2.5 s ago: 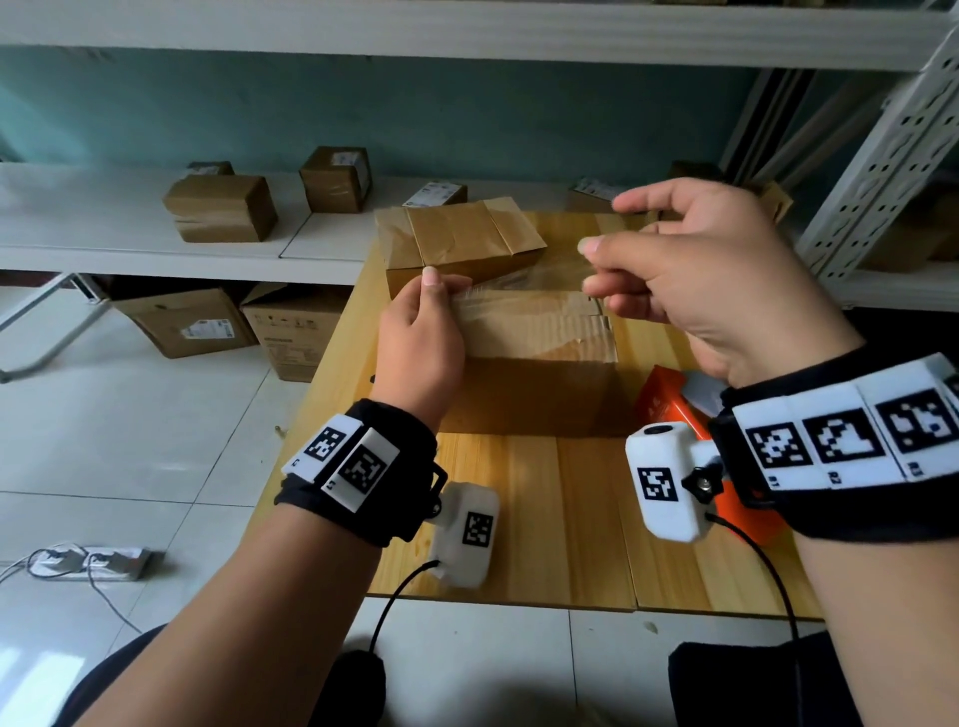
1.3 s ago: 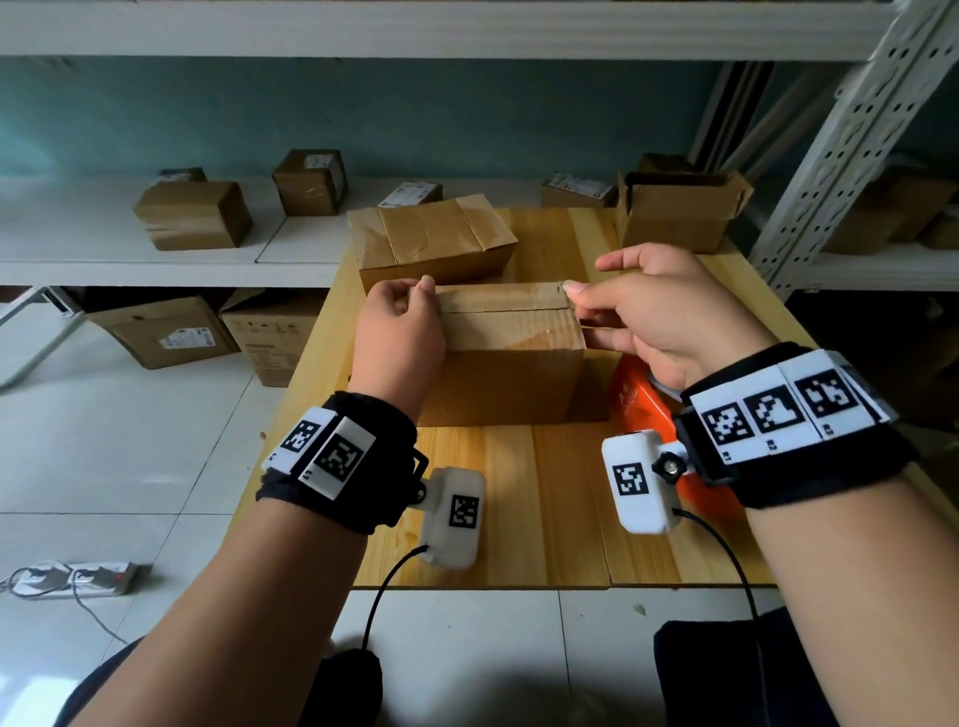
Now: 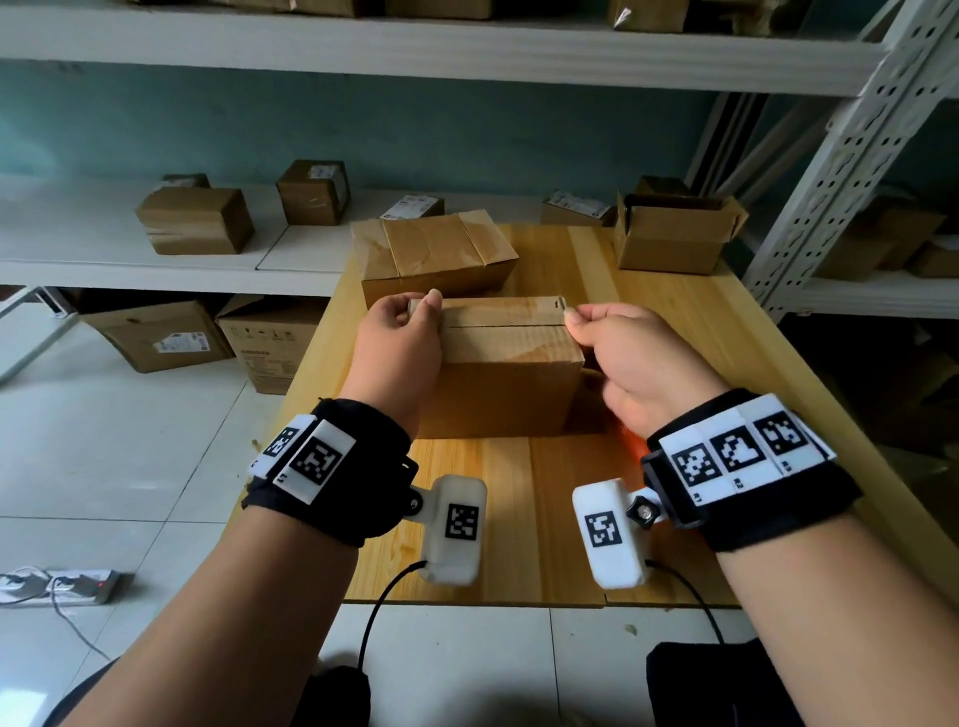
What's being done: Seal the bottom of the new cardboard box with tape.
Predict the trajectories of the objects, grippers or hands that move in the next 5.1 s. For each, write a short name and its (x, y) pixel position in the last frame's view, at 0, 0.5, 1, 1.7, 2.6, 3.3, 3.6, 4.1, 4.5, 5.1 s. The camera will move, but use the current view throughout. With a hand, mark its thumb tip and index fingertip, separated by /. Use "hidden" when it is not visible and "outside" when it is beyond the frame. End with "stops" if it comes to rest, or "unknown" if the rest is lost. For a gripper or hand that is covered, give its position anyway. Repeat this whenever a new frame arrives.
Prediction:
brown cardboard box: (501, 364) (483, 365) (485, 363) (486, 369) (487, 370) (483, 372) (486, 371) (487, 370) (482, 361) (477, 330)
strip of clear tape: (502, 312) (483, 309) (485, 305) (482, 313) (482, 316) (478, 317) (481, 317) (481, 318) (478, 310) (477, 271)
left hand: (430, 282)/(431, 290) (415, 290)/(431, 300) (441, 282)/(389, 272) (461, 297)/(434, 291) (468, 308)/(451, 313) (444, 302)/(447, 325) (416, 300)/(441, 335) (421, 310)/(438, 335) (482, 334)/(450, 328) (437, 282)/(392, 297)
right hand: (557, 317)/(555, 309) (552, 320)/(540, 309) (537, 267)/(520, 314) (482, 298)/(516, 332) (510, 291)/(536, 374) (498, 303)/(531, 347) (543, 292)/(560, 367) (538, 297)/(554, 358) (477, 368)/(558, 261) (498, 338)/(534, 318)

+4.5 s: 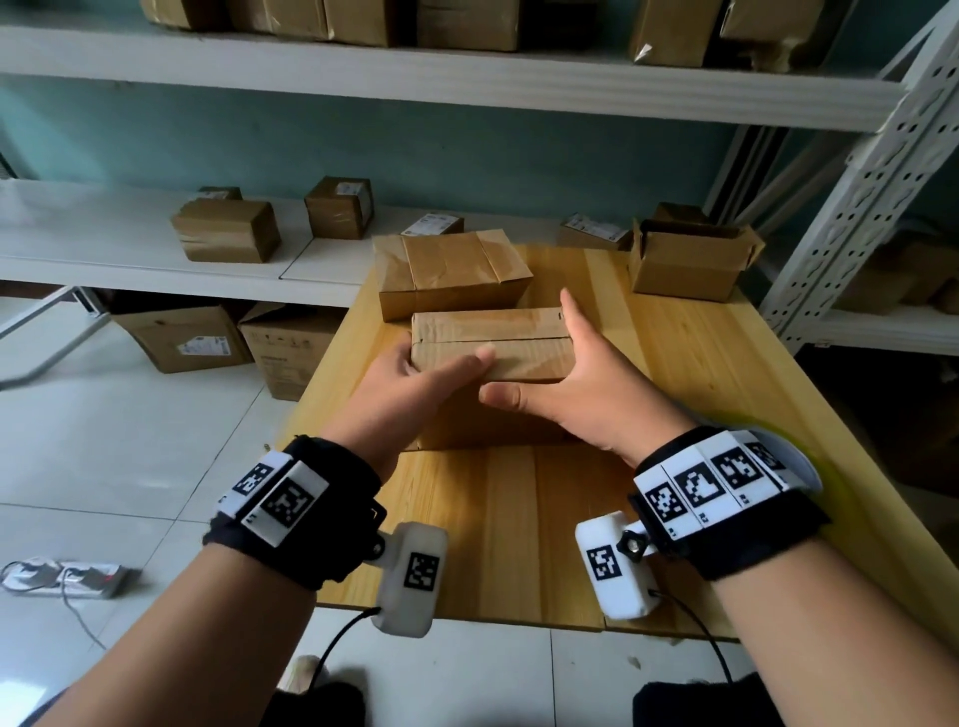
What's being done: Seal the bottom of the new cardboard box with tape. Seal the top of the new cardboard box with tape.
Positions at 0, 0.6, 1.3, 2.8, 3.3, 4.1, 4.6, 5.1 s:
brown cardboard box: (491, 375) (490, 345) (499, 392) stops
orange tape dispenser with tape roll: (764, 447) (764, 447) (764, 447) (696, 438) (691, 467) (639, 474) (631, 492) (647, 495)
strip of clear tape: (490, 325) (490, 287) (496, 310) stops
left hand: (493, 349)/(462, 341) (451, 296)/(408, 309) (439, 379)/(450, 383) (650, 437)/(658, 451) (633, 410)/(658, 454) (560, 432)/(572, 444) (571, 437)/(576, 442) (558, 422)/(578, 441)
right hand: (486, 382)/(571, 281) (509, 353)/(545, 336) (539, 416)/(616, 349) (723, 466)/(741, 431) (687, 467)/(711, 435) (648, 483)/(650, 439) (633, 506)/(645, 440) (639, 560)/(652, 447)

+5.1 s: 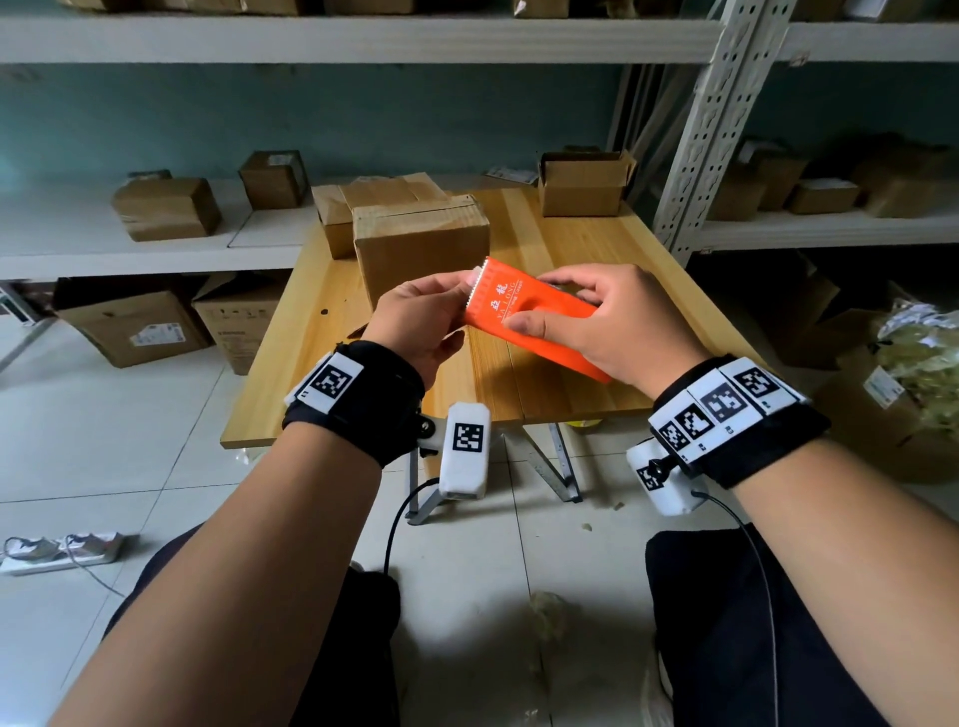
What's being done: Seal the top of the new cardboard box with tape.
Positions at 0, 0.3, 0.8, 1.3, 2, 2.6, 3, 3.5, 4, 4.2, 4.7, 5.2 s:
orange tape dispenser with tape roll: (536, 316) (530, 318) (523, 328) (562, 337) (581, 346) (573, 304) (564, 275) (585, 241) (579, 238) (571, 244) (578, 240) (569, 256)
strip of clear tape: hidden hidden hidden (449, 296) (445, 300) (493, 278) (554, 275) (583, 247) (580, 246) (572, 252) (577, 248) (556, 257)
left hand: (470, 277)/(484, 284) (468, 277)/(475, 284) (458, 281)/(464, 291) (408, 261)/(412, 270) (389, 267)/(391, 269) (469, 254)/(475, 253) (560, 278)/(557, 267) (643, 314)/(608, 255) (628, 301)/(603, 266) (595, 282)/(597, 265) (604, 276)/(609, 258) (566, 276)/(564, 269)
right hand: (514, 316)/(532, 277) (511, 310)/(525, 276) (508, 320)/(511, 302) (545, 335)/(548, 308) (564, 344)/(573, 300) (554, 279)/(572, 301) (563, 262)/(578, 254) (584, 235)/(595, 246) (580, 243)/(591, 248) (572, 235)/(589, 242) (573, 234)/(592, 246) (565, 247)/(585, 254)

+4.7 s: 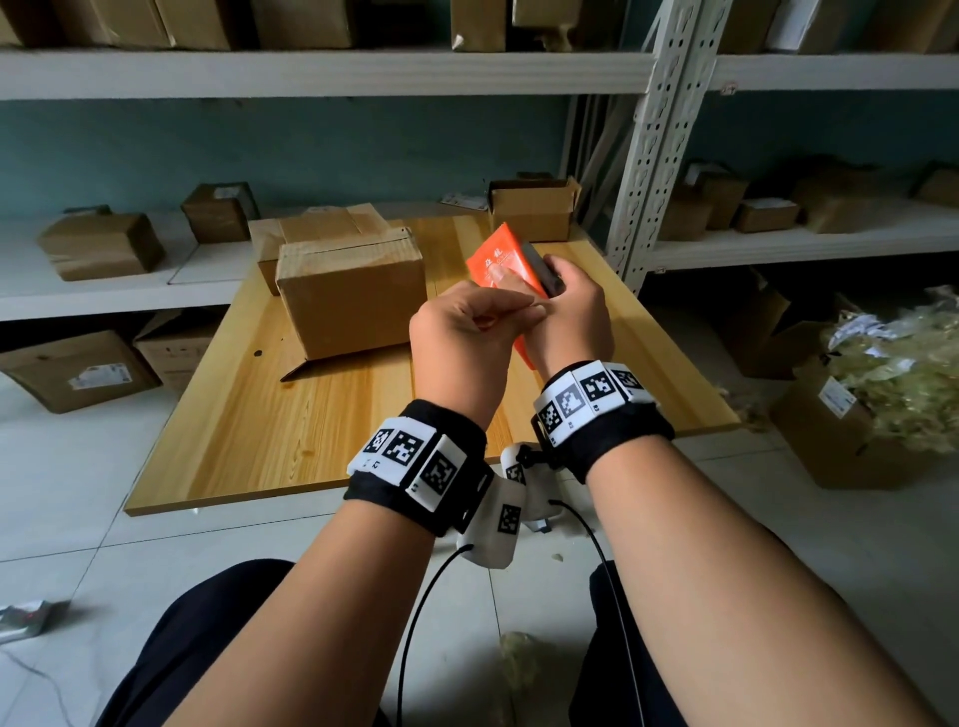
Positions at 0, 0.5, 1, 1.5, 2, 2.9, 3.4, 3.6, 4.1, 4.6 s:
brown cardboard box: (351, 292) (351, 292) (351, 292) (351, 292) (351, 292) (351, 292) (351, 292) (351, 292) (332, 286) (356, 291)
orange tape dispenser with tape roll: (512, 273) (496, 290) (530, 269) (485, 345) (514, 298) stops
strip of clear tape: (509, 282) (489, 291) (574, 327) (405, 312) (381, 315) (392, 320) (365, 291) (365, 282) (331, 269) (350, 275)
left hand: (537, 311)/(536, 294) (496, 313)/(493, 305) (638, 403)/(632, 393) (386, 273)/(390, 283) (356, 281)/(365, 292) (357, 307)/(276, 271) (318, 281)/(294, 280) (314, 275)/(305, 283) (280, 248)/(275, 265) (314, 243)/(301, 257)
right hand: (507, 267)/(530, 277) (499, 280)/(522, 286) (524, 242)/(542, 266) (474, 317)/(482, 306) (429, 313)/(424, 329) (427, 316)/(447, 323) (402, 277)/(431, 283) (404, 252)/(425, 270) (364, 246)/(390, 260) (391, 273)/(410, 284)

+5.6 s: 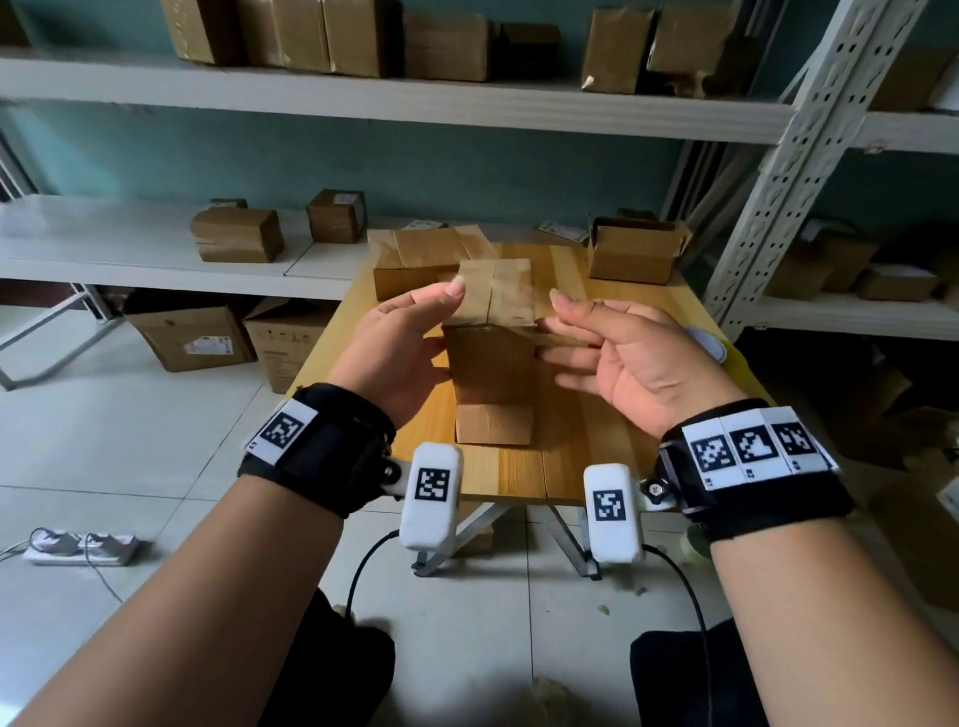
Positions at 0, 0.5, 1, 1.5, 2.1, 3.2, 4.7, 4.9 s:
strip of clear tape: (502, 304) (527, 308) (504, 321) (497, 312) stops
left hand: (464, 286)/(477, 296) (466, 298)/(461, 297) (443, 300)/(438, 298) (435, 301)/(409, 277) (439, 296)/(436, 295) (436, 296)/(434, 308) stops
right hand: (555, 302)/(546, 306) (590, 304)/(594, 307) (559, 317)/(577, 301) (555, 303)/(572, 311) (573, 296)/(575, 305) (565, 299)/(570, 314) (555, 300)/(564, 318) (555, 300)/(565, 318)

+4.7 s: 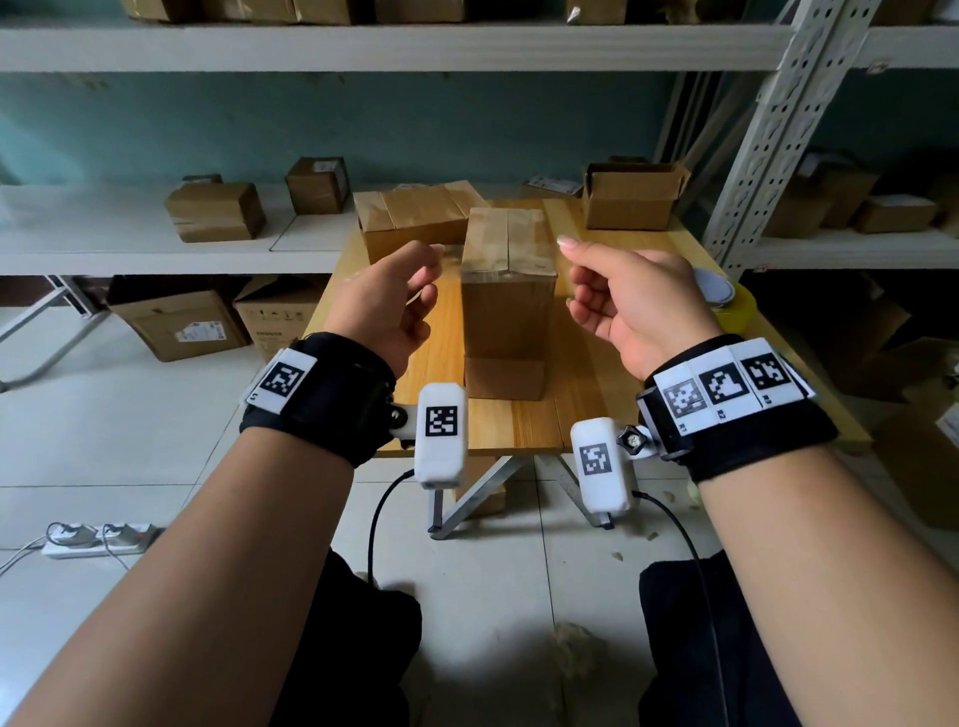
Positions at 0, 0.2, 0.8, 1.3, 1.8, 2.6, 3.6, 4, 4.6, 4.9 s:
strip of clear tape: (505, 258) (504, 259) (505, 262) (508, 276) (509, 299) (510, 302) (510, 303) (511, 302) (504, 274) (504, 274)
left hand: (439, 252)/(435, 256) (440, 254)/(434, 258) (442, 261)/(434, 268) (445, 281)/(442, 289) (450, 303)/(445, 311) (460, 317)/(460, 326) (475, 313)/(460, 347) (471, 313)/(471, 314) (454, 309)/(448, 311) (429, 278)/(429, 302)
right hand: (562, 242)/(571, 262) (562, 243)/(573, 262) (562, 255)/(574, 271) (558, 274)/(572, 286) (555, 290)/(567, 302) (550, 305)/(556, 317) (548, 306)/(569, 331) (550, 306)/(555, 307) (554, 299)/(564, 305) (571, 278)/(580, 293)

